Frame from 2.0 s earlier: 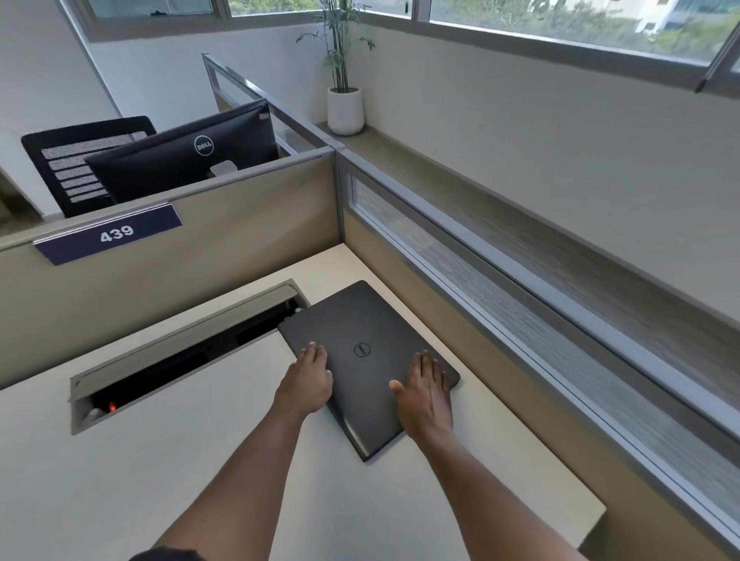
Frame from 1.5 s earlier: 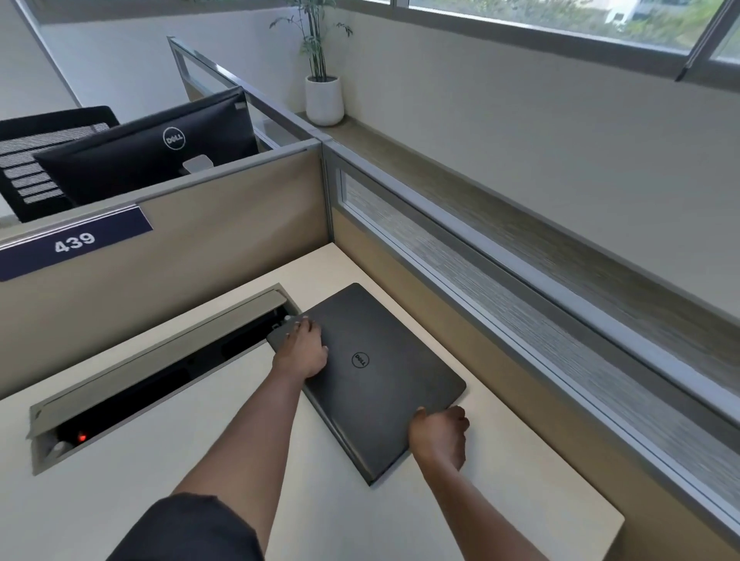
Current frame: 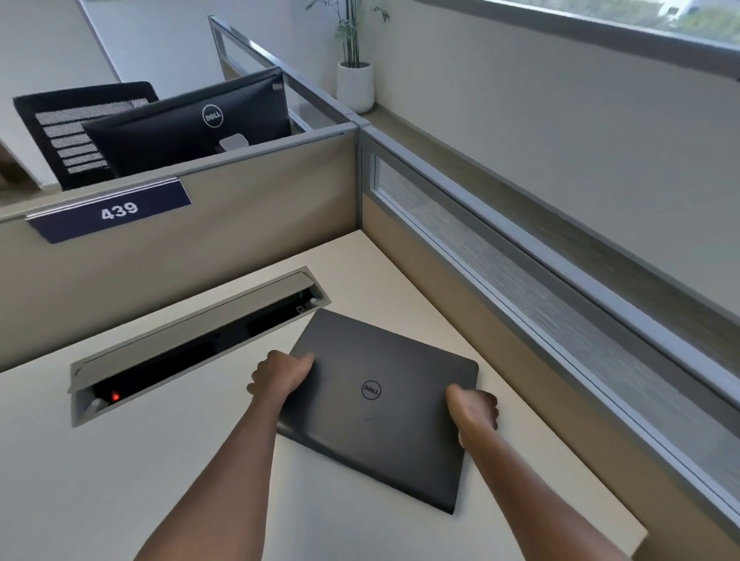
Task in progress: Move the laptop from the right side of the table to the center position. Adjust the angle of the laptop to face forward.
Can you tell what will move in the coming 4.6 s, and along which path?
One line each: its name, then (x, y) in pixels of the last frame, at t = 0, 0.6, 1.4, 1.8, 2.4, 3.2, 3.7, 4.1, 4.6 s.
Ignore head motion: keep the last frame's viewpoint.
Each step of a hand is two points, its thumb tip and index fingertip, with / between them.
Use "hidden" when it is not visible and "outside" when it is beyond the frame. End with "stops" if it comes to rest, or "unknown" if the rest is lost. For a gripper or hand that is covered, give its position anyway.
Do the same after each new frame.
dark gray Dell laptop: (371, 391) (287, 432) (227, 455) (228, 452) (225, 455) (221, 460) stops
left hand: (306, 362)/(282, 370) (191, 460)/(187, 481) (119, 526)/(110, 553) (122, 529)/(96, 556) (125, 528)/(99, 554) outside (235, 555)/outside (232, 539)/(260, 557) (228, 537)/(260, 553)
right hand: (452, 394)/(459, 406) (357, 378)/(363, 385) (289, 385)/(300, 388) (289, 387)/(306, 380) (295, 411)/(312, 391) (297, 470)/(330, 428) (257, 455)/(271, 407) (230, 425)/(237, 397) (220, 408)/(229, 386)

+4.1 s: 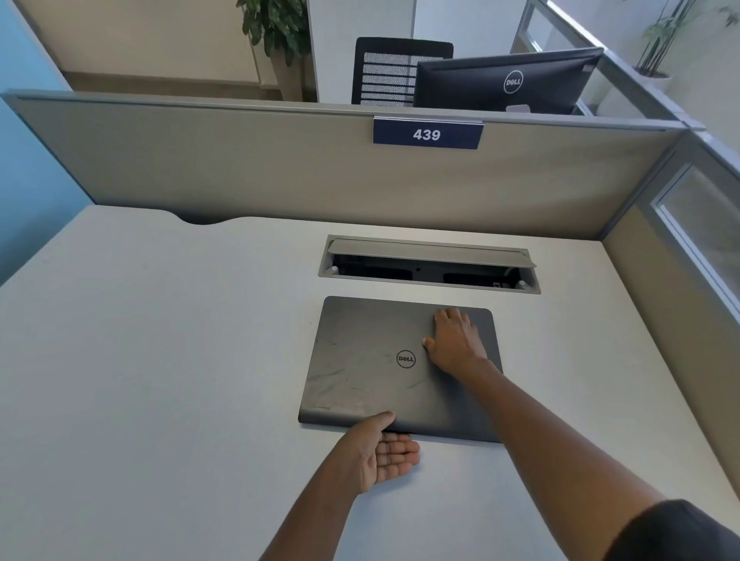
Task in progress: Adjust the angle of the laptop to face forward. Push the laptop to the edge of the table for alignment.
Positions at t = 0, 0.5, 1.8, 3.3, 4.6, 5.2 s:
dark gray Dell laptop: (406, 360) (405, 360) (420, 351) (415, 343) stops
left hand: (398, 418)/(412, 448) (394, 415)/(412, 445) (388, 382)/(385, 402) (407, 291)/(409, 295) (356, 384)/(325, 350) (346, 414)/(325, 361)
right hand: (426, 339)/(438, 322) (421, 322)/(430, 311) (460, 336)/(470, 330) (421, 407)/(404, 424) (495, 400)/(517, 389) (505, 419)/(514, 412)

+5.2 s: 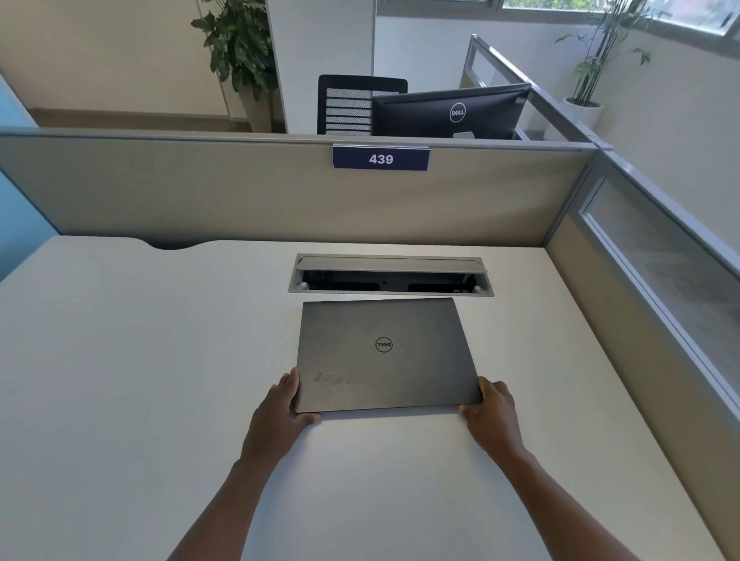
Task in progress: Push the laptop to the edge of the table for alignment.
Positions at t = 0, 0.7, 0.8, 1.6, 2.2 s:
left hand: (318, 418)/(296, 370) (311, 414)/(292, 364) (311, 414)/(292, 364) (321, 404)/(295, 371) (374, 362)/(372, 335)
right hand: (465, 409)/(472, 402) (467, 416)/(468, 402) (468, 417)/(468, 402) (464, 413)/(471, 395) (397, 366)/(404, 340)

